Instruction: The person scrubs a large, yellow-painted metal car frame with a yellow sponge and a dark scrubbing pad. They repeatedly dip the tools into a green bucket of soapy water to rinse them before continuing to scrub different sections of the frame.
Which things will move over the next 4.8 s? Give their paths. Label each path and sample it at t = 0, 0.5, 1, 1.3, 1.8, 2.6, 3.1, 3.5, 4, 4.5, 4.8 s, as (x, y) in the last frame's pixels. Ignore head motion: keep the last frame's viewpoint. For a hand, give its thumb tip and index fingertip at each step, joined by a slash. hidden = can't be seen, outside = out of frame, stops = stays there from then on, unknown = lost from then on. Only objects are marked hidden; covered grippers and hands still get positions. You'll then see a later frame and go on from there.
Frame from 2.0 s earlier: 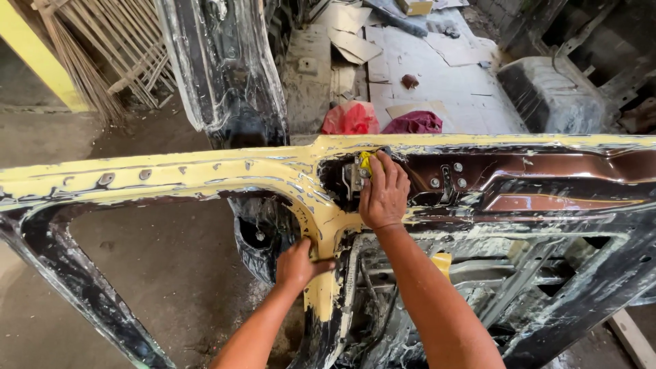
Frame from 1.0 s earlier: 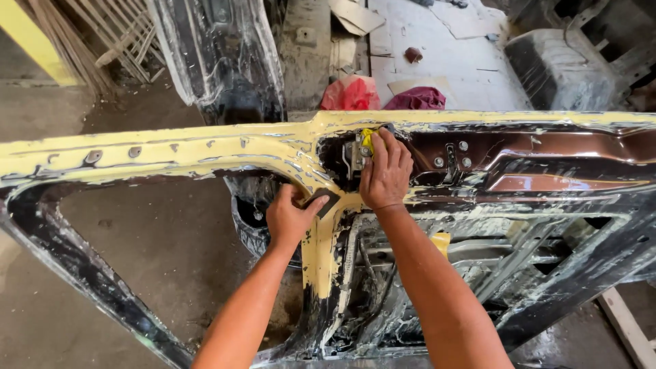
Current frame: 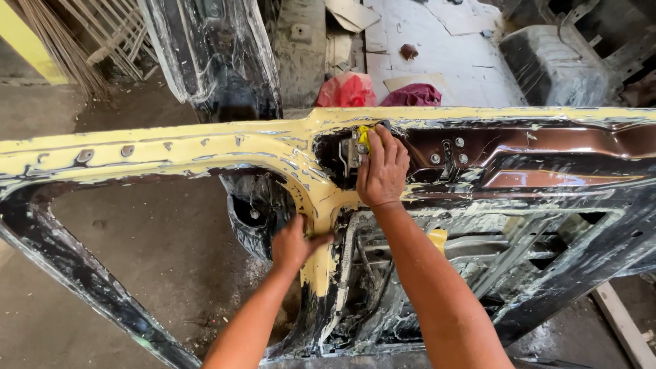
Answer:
dark square sanding pad: (321, 239) (321, 255) (319, 252) (327, 211) (326, 204) (320, 188) (366, 193) (351, 198) (343, 200) (368, 197) (340, 193)
yellow and black sponge rag: (364, 137) (365, 136) (366, 137) (364, 135) (378, 132) (381, 134) (380, 135) (378, 138) (379, 136) (378, 149) (381, 147)
left hand: (330, 239)/(304, 225) (329, 247)/(310, 232) (331, 246)/(308, 226) (329, 202)/(297, 191) (329, 196)/(302, 191) (358, 212)/(329, 189) (384, 223)/(367, 197) (379, 224)/(362, 199) (375, 224)/(353, 200) (392, 224)/(372, 198) (376, 219)/(354, 195)
right hand: (365, 156)/(372, 130) (366, 155)/(373, 129) (366, 156)/(373, 130) (367, 152)/(372, 126) (389, 143)/(393, 121) (390, 147)/(393, 124) (389, 147)/(392, 125) (389, 148)/(391, 127) (387, 147)/(391, 126) (375, 159)/(392, 148) (379, 162)/(391, 146)

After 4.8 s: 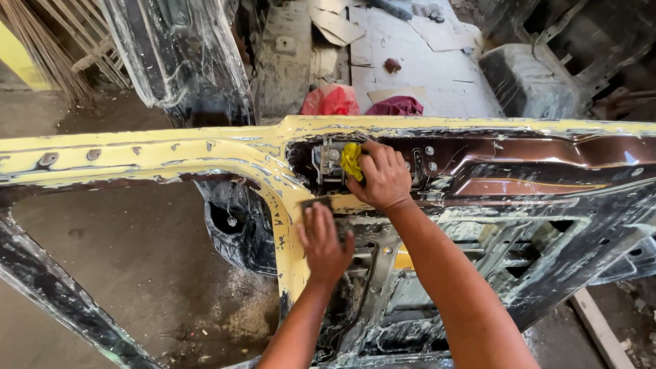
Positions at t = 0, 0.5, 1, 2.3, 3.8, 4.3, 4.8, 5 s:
dark square sanding pad: (316, 206) (363, 211) (351, 206) (323, 202) (320, 202) (338, 199) (344, 206) (354, 207)
yellow and black sponge rag: (352, 161) (351, 165) (353, 162) (354, 159) (353, 161) (381, 150) (359, 172) (368, 160)
left hand: (351, 232)/(329, 209) (379, 241)/(367, 210) (370, 236)/(358, 206) (360, 228)/(335, 205) (356, 226)/(333, 203) (369, 231)/(352, 203) (364, 237)/(349, 208) (371, 240)/(354, 211)
right hand: (350, 175)/(361, 160) (353, 177)/(354, 150) (354, 175)/(354, 149) (355, 171)/(357, 145) (360, 168)/(359, 146) (406, 151)/(397, 132) (353, 183)/(374, 150) (363, 174)/(377, 144)

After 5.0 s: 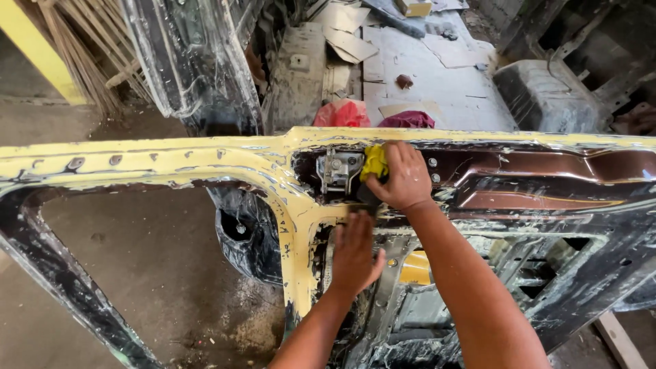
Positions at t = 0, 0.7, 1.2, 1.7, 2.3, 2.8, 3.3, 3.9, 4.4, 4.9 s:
dark square sanding pad: (361, 213) (354, 213) (350, 212) (342, 211) (321, 212) (339, 210) (358, 214) (354, 214) (345, 210) (314, 213)
yellow and black sponge rag: (373, 166) (364, 178) (365, 177) (364, 175) stops
left hand: (377, 246)/(361, 217) (377, 243)/(359, 217) (375, 246)/(360, 217) (369, 242)/(348, 216) (362, 238)/(336, 214) (371, 239)/(350, 213) (380, 246)/(363, 217) (376, 242)/(359, 216) (363, 240)/(347, 214) (344, 239)/(323, 214)
right hand: (368, 180)/(383, 150) (365, 184)/(372, 164) (365, 184)/(371, 163) (366, 181)/(371, 160) (368, 178)/(375, 156) stops

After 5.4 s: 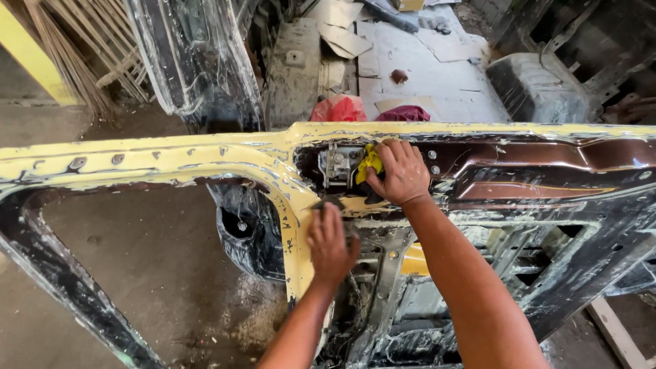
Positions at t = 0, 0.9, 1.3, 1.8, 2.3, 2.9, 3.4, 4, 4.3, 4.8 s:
dark square sanding pad: (327, 206) (311, 219) (309, 230) (304, 249) (303, 254) (311, 217) (357, 210) (334, 209) (372, 212) (329, 210)
left hand: (357, 235)/(337, 210) (333, 244)/(312, 217) (318, 254)/(308, 225) (313, 276)/(309, 247) (316, 277)/(312, 250) (328, 245)/(316, 217) (381, 239)/(364, 212) (361, 238)/(346, 212) (383, 243)/(377, 212) (360, 236)/(344, 210)

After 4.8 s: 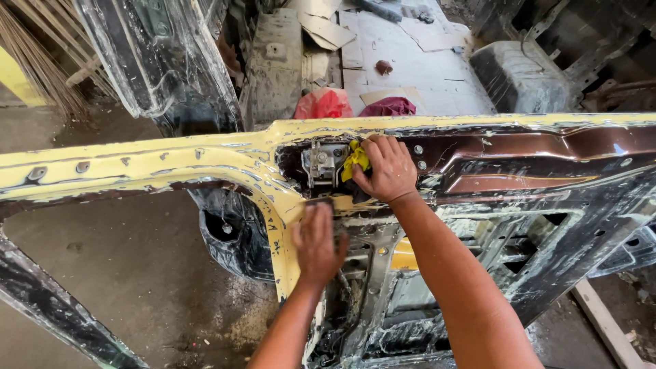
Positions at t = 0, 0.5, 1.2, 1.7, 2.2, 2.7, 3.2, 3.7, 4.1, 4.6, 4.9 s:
dark square sanding pad: (319, 207) (306, 205) (342, 206) (315, 204) (316, 207) (348, 210) (354, 210) (336, 205) (334, 206) (306, 203) (338, 206)
left hand: (350, 233)/(334, 206) (342, 230)/(319, 205) (359, 237)/(344, 209) (341, 233)/(326, 206) (345, 234)/(323, 212) (363, 236)/(348, 208) (367, 242)/(358, 211) (352, 237)/(338, 210) (350, 235)/(338, 208) (334, 227)/(313, 204) (356, 235)/(343, 210)

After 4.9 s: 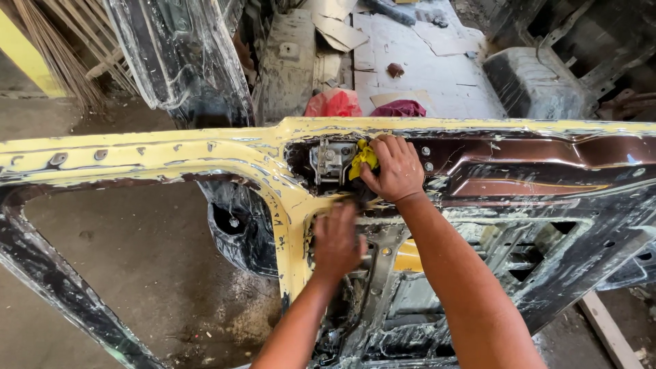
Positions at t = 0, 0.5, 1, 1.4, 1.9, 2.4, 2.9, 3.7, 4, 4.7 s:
dark square sanding pad: (346, 205) (306, 206) (291, 209) (291, 217) (252, 241) (236, 248) (234, 250) (307, 260) (366, 278) (583, 353)
yellow and black sponge rag: (363, 161) (362, 162) (345, 180) (343, 192) (276, 200) (296, 212) (275, 202) (335, 257) (388, 272) outside
left hand: (363, 235)/(351, 210) (322, 233)/(311, 206) (305, 221)/(289, 209) (303, 222)/(286, 218) (265, 239)/(255, 234) (242, 254)/(231, 250) (242, 251)/(233, 250) (311, 265)/(302, 262) (378, 276)/(363, 271) (586, 360)/(579, 357)
right hand: (364, 163)/(374, 142) (363, 163)/(371, 143) (345, 192)/(353, 168) (343, 210)/(344, 187) (277, 213)/(269, 194) (287, 230)/(277, 214) (261, 228)/(265, 217) (344, 246)/(328, 250) (388, 269)/(384, 262) outside/(616, 368)

